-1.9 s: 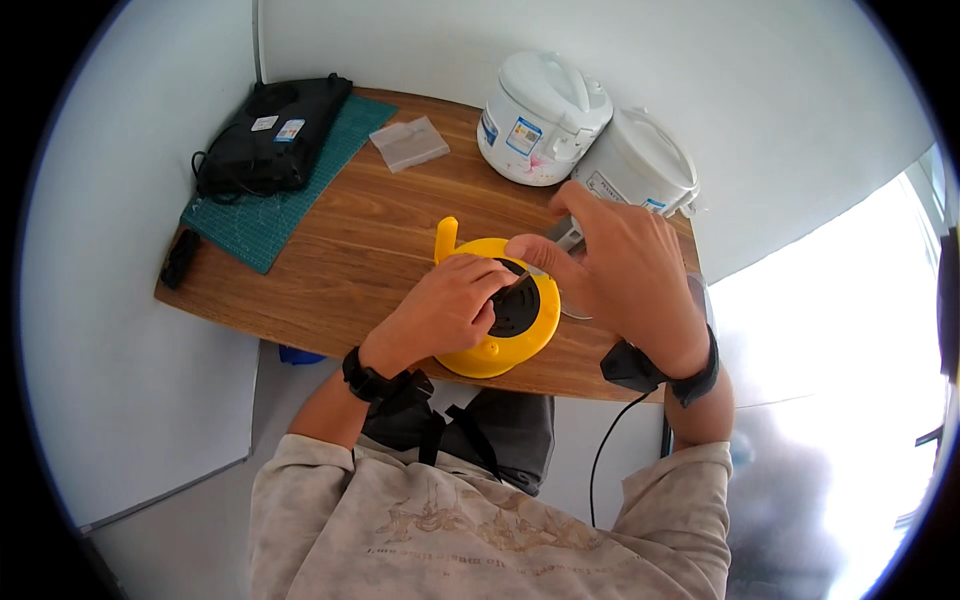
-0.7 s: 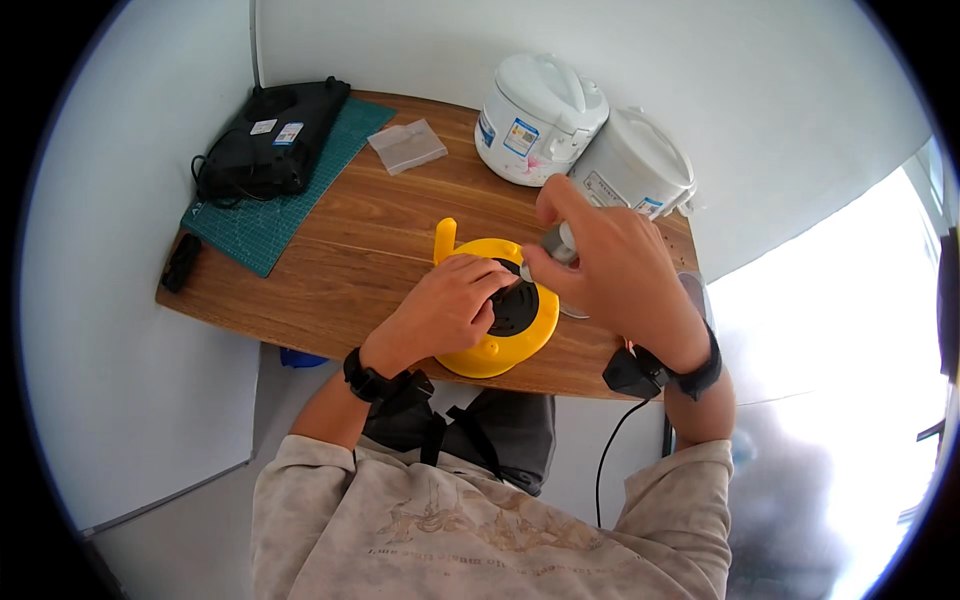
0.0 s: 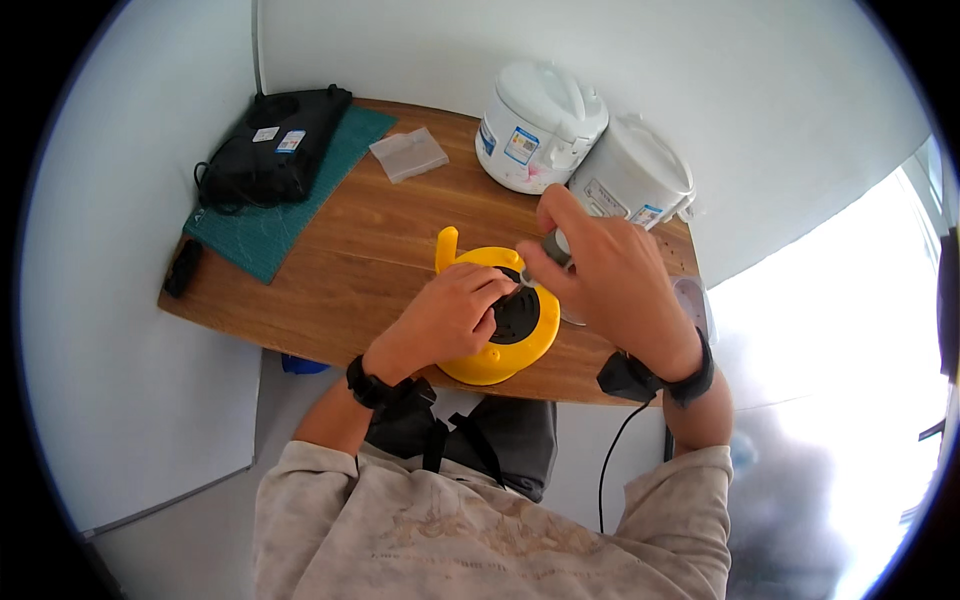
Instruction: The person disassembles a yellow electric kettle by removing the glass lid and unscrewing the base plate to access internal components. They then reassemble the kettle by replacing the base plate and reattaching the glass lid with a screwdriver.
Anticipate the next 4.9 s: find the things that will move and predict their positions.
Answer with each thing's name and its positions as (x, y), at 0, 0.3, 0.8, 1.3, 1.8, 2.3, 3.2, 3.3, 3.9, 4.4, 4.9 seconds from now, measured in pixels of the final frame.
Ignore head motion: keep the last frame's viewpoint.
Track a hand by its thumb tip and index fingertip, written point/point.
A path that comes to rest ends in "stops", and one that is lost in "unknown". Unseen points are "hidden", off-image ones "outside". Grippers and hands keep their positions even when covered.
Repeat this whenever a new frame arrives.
right hand: (529, 270)/(557, 230) (524, 268)/(550, 224) (514, 269)/(531, 226) (532, 268)/(537, 228) (531, 263)/(540, 227) (523, 279)/(527, 237) (534, 267)/(539, 225) (536, 262)/(543, 216) (552, 267)/(567, 219) (551, 275)/(563, 228) (555, 264)/(570, 218)

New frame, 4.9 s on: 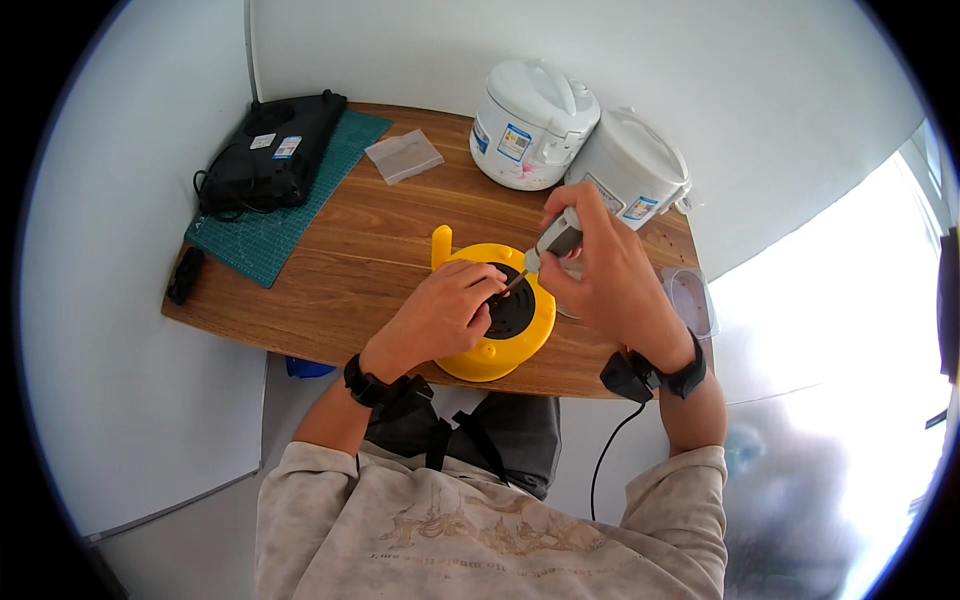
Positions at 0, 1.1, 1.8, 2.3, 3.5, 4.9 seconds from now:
gray and white screwdriver: (543, 250) (546, 260) (536, 246) (521, 245) (542, 251) (597, 278)
right hand: (546, 257)/(558, 211) (554, 273)/(558, 230) (526, 257)/(543, 195) (529, 253)/(526, 197) (545, 257)/(542, 201) (597, 280)/(622, 231)

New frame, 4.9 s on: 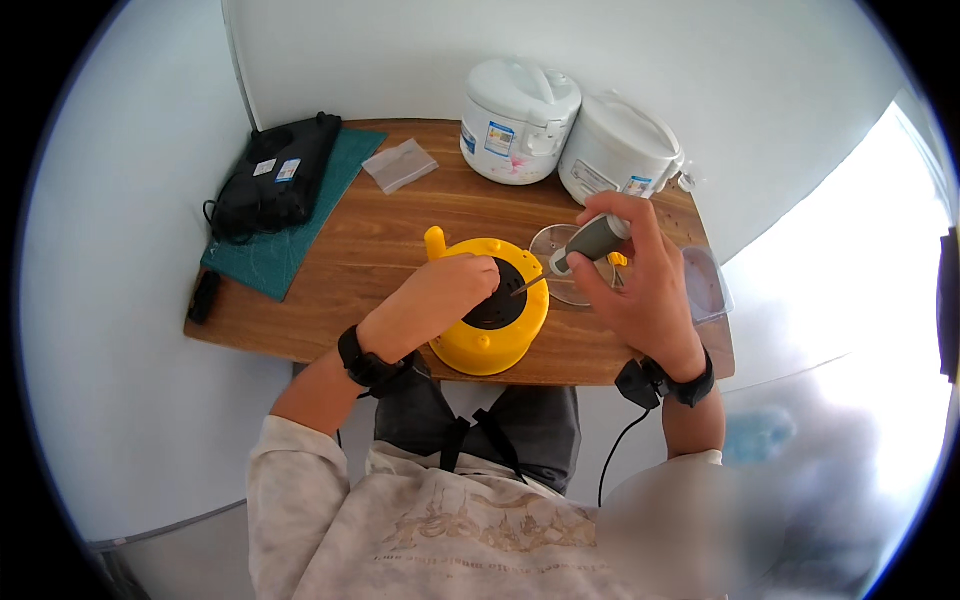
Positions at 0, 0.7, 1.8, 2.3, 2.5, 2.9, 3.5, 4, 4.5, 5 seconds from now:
gray and white screwdriver: (571, 256) (593, 277) (596, 282) (592, 284) (592, 284) (589, 283) (588, 283) (591, 284) (587, 283) (582, 285)
left hand: (475, 298)/(490, 288) (465, 289)/(484, 280) (463, 286)/(474, 285) (472, 284)/(478, 274) (478, 284)/(479, 277) (467, 285)/(476, 281) (463, 284)/(474, 282) (477, 291)/(478, 286) (477, 289)/(477, 285) (464, 281)/(473, 275)
right hand: (574, 259)/(589, 206) (593, 276)/(616, 224) (596, 282)/(619, 230) (593, 283)/(618, 232) (592, 284)/(617, 233) stops

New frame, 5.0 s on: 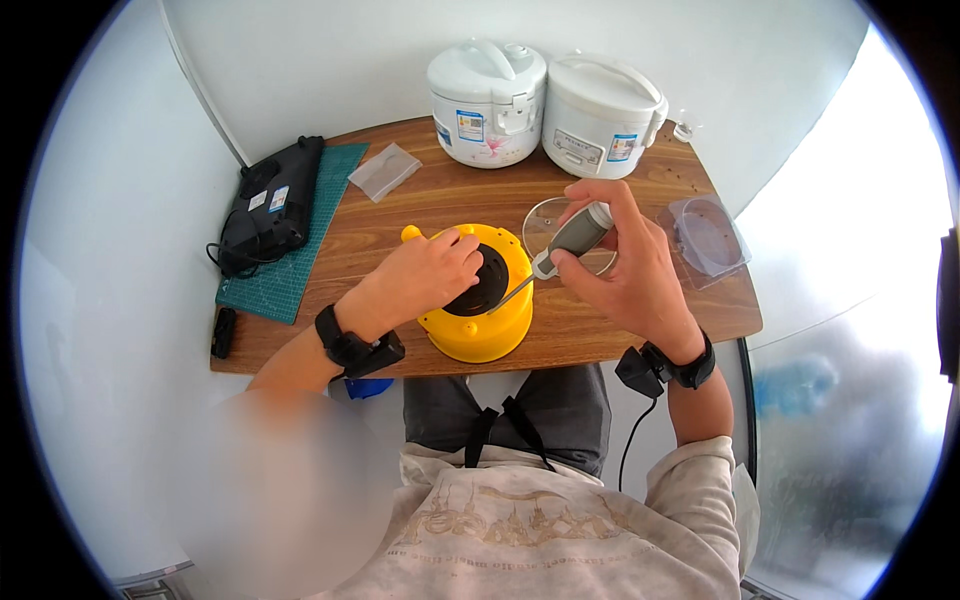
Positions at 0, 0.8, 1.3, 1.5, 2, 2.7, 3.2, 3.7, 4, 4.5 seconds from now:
small metal screw: hidden hidden hidden hidden hidden hidden hidden hidden (445, 274) (417, 270)
left hand: (454, 274)/(462, 266) (470, 274)/(463, 269) (463, 280)/(461, 277) (465, 279)/(462, 276) (454, 289)/(458, 281) (459, 287)/(458, 279) (458, 291)/(458, 283) (454, 293)/(455, 283) (438, 288)/(435, 271) (416, 284)/(402, 268)

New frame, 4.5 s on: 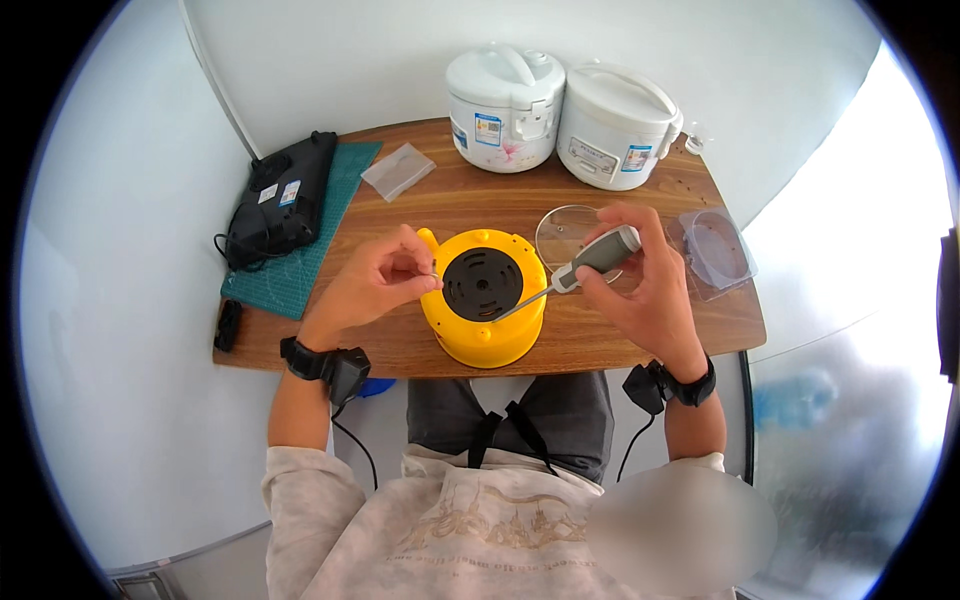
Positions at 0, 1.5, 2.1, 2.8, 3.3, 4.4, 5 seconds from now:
gray and white screwdriver: (573, 273) (396, 339) (400, 336) (515, 334) (564, 301) (565, 353) (593, 318)
round black base plate: (483, 283) (483, 283) (483, 283) (483, 283) (483, 283) (479, 272) (387, 274)
small metal screw: (435, 273) hidden (354, 317) stops
left hand: (430, 287)/(417, 270) (361, 319)/(360, 312) (356, 323)/(354, 310) (353, 313)/(355, 300) (475, 270)/(476, 254) (491, 285)/(497, 251) (383, 254)/(373, 215)
right hand: (581, 272)/(599, 223) (426, 385)/(402, 368) (427, 381)/(405, 364) (552, 372)/(575, 331) (596, 300)/(603, 283) (584, 380)/(574, 339) (599, 343)/(605, 306)

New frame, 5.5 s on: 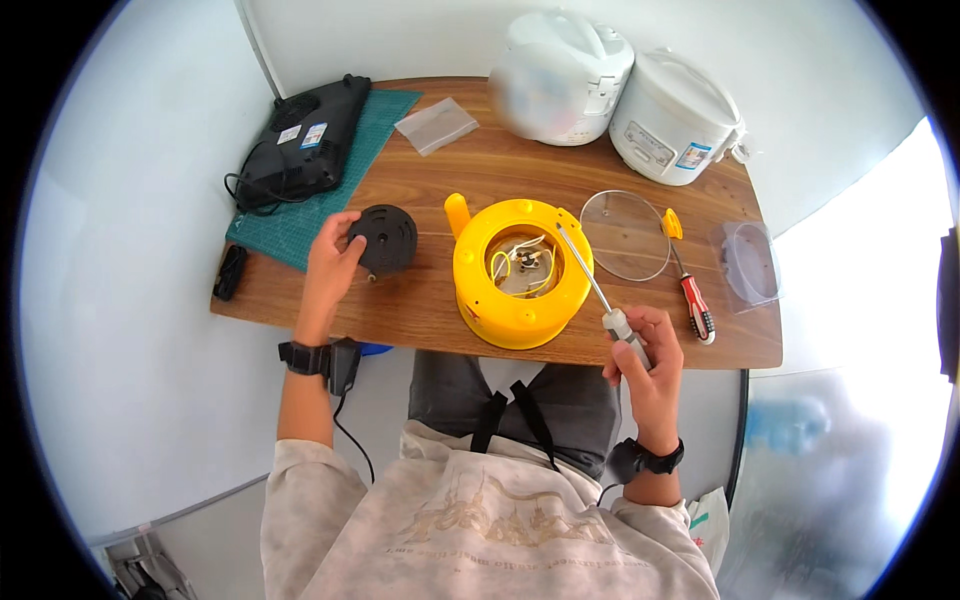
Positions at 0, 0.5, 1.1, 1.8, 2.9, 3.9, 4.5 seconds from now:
yellow electric kettle: (522, 273) (522, 273) (528, 275) (529, 275) (527, 277) (501, 260) (500, 257)
gray and white screwdriver: (614, 318) (627, 278) (593, 286) (588, 279) (581, 281) (646, 236) (581, 257)
round black base plate: (381, 238) (397, 214) stops
left hand: (360, 237)/(359, 215) (407, 215)/(406, 192) (523, 220)/(528, 199) (523, 222)/(529, 200) (521, 222)/(529, 200) (467, 228)/(485, 190) (462, 224)/(474, 189)
right hand: (618, 346)/(626, 312) (649, 315)/(658, 286) (613, 300)/(625, 281) (601, 282)/(616, 268) (591, 285)/(608, 268) (664, 247)/(690, 239) (590, 266)/(607, 250)

